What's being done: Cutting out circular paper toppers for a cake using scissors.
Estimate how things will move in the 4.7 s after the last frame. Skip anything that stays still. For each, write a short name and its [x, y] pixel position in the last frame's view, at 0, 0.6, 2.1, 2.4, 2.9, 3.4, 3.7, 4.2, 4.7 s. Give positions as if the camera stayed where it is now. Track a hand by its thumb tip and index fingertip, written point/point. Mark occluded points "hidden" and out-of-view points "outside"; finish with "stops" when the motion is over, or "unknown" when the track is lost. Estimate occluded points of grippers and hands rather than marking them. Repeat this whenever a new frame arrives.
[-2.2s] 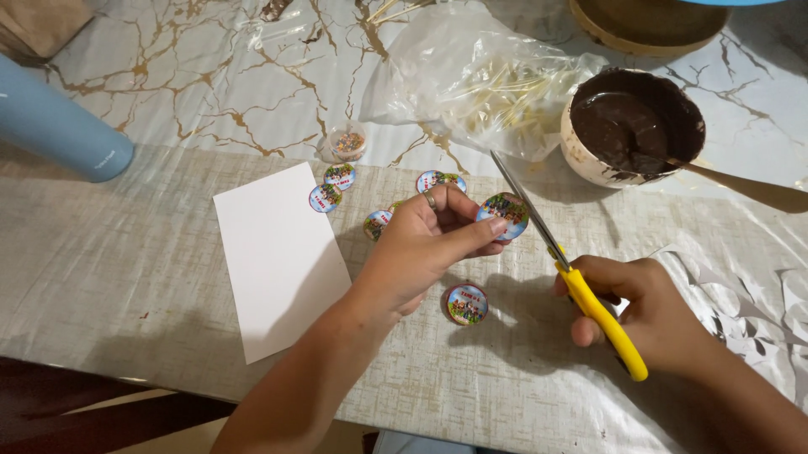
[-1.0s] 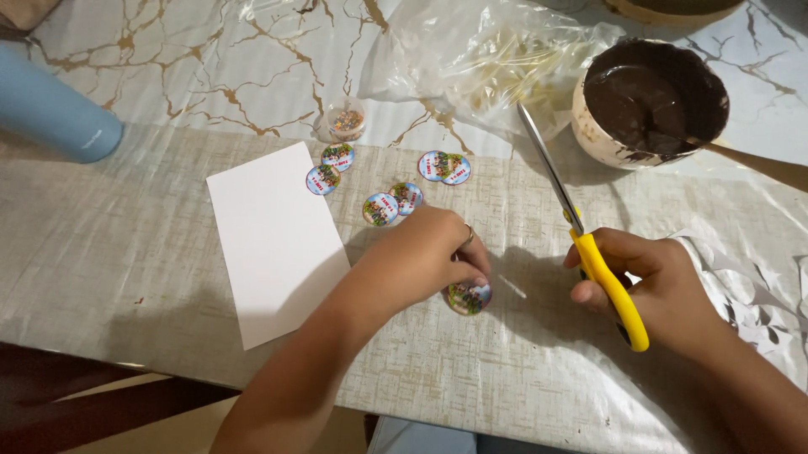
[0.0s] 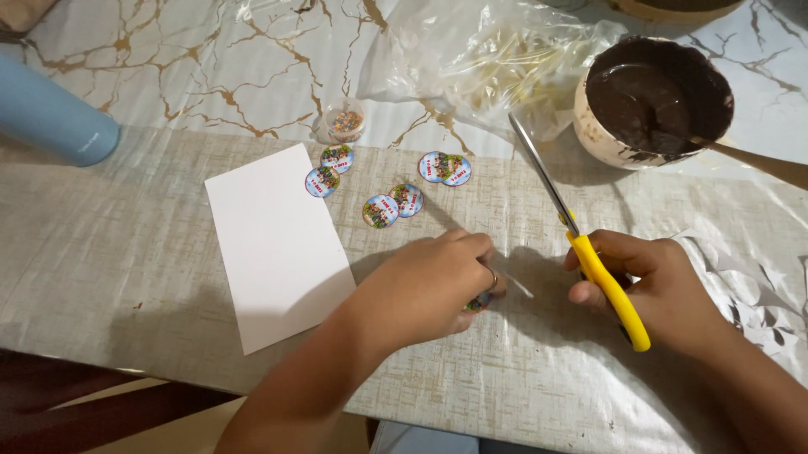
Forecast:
yellow-handled scissors: [578, 240] [578, 242] [578, 252] [573, 257] [571, 262] [574, 262] [569, 261] [568, 263] [590, 241]
round printed paper topper: [434, 166] [434, 166] [479, 195] [483, 199] [492, 208] [490, 210] [491, 212] [488, 214] [485, 240]
left hand: [469, 319]/[495, 301] [472, 320]/[491, 290] [486, 203]/[489, 191] [489, 210]/[490, 207] [500, 224]/[501, 218] [497, 225]/[498, 221] [498, 229]/[498, 227] [496, 231]/[497, 227] [487, 248]/[496, 237]
right hand: [566, 295]/[573, 269] [566, 296]/[572, 271] [570, 312]/[562, 275] [570, 325]/[557, 275] [571, 332]/[557, 280] [577, 334]/[554, 283] [571, 333]/[557, 283] [571, 334]/[557, 288] [579, 303]/[576, 266]

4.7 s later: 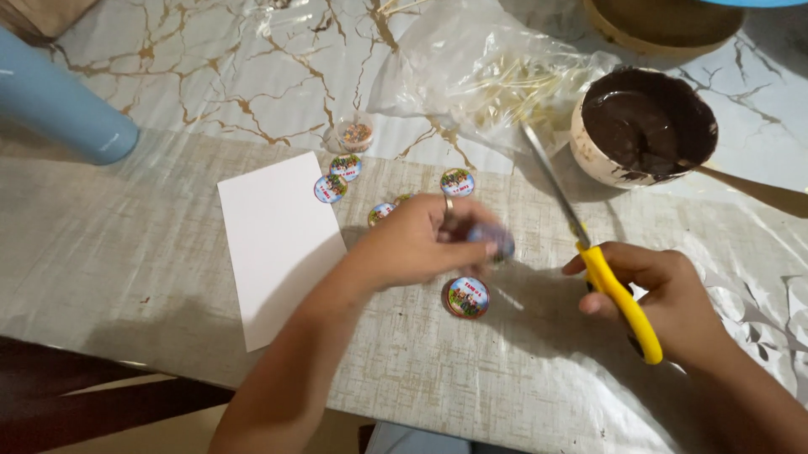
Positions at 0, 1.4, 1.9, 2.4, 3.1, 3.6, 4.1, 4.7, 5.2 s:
round printed paper topper: [491, 243] [463, 301] [470, 309] [472, 309] [475, 303] stops
round printed paper topper: [457, 183] [457, 183] [457, 183] [457, 183] [472, 203] [470, 193] [492, 190] [503, 206] [498, 209]
left hand: [493, 252]/[502, 242] [470, 268]/[468, 248] [456, 328]/[491, 298] [460, 332]/[489, 296] [458, 218]/[479, 178] [453, 189]/[464, 167] [473, 209]/[481, 199] [495, 233]/[487, 206] [488, 219]/[476, 188]

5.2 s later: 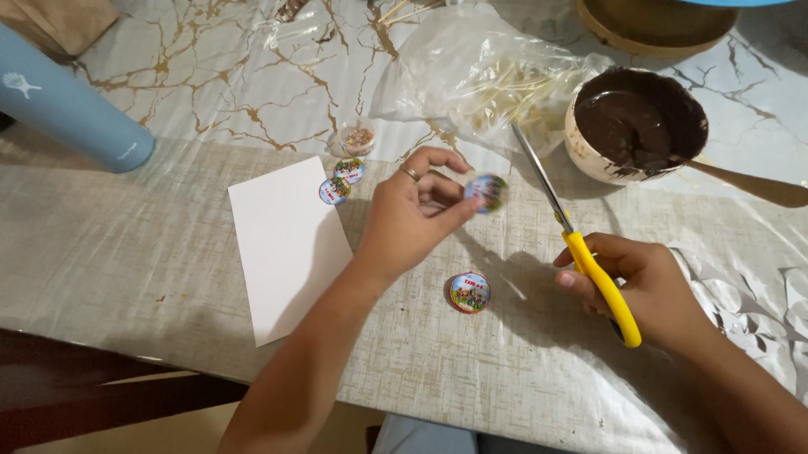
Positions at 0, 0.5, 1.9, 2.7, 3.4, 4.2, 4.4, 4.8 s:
round printed paper topper: [486, 193] [468, 292] [473, 301] [471, 301] [472, 287] stops
round printed paper topper: [378, 210] [378, 210] [378, 210] [378, 210] [390, 223] [471, 177] [485, 164] [507, 165]
left hand: [478, 204]/[466, 175] [471, 282]/[472, 267] [461, 321]/[491, 282] [460, 317]/[484, 288] [404, 244]/[398, 202] [460, 174]/[464, 153] [479, 159]/[485, 137] [501, 168]/[496, 158]
right hand: [563, 279]/[563, 267] [564, 278]/[560, 268] [551, 277]/[553, 269] [554, 279]/[552, 262] [563, 276]/[560, 271] [557, 297]/[560, 272] [562, 299]/[559, 269] [565, 300]/[551, 261]

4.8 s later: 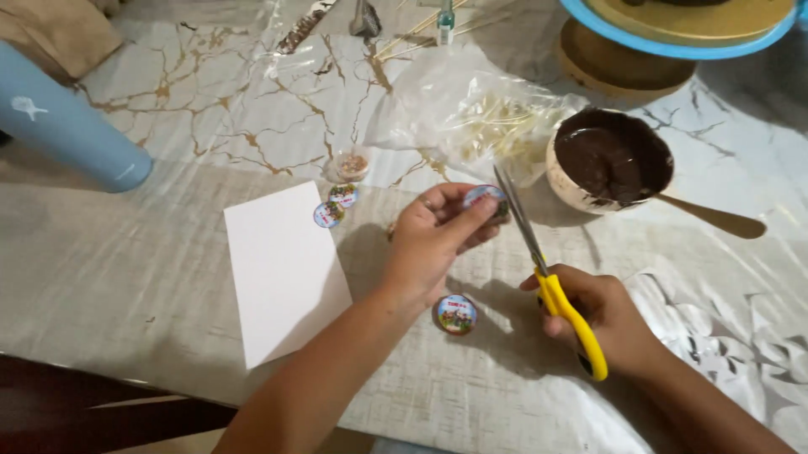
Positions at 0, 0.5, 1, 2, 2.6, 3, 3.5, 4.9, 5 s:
round printed paper topper: [486, 206] [493, 217] [488, 218] [486, 219] [483, 219] [492, 217] stops
left hand: [482, 207]/[478, 197] [492, 216]/[471, 189] [488, 215]/[467, 200] [487, 216]/[462, 218] [485, 215]/[462, 213] [496, 225]/[487, 195] [489, 214]/[486, 184] stops
right hand: [543, 328]/[530, 292] [556, 328]/[526, 296] [541, 327]/[524, 296] [542, 329]/[531, 303] [551, 326]/[539, 303] [551, 323]/[537, 295] [552, 326]/[534, 302] [559, 318]/[536, 300] [554, 317]/[537, 301]

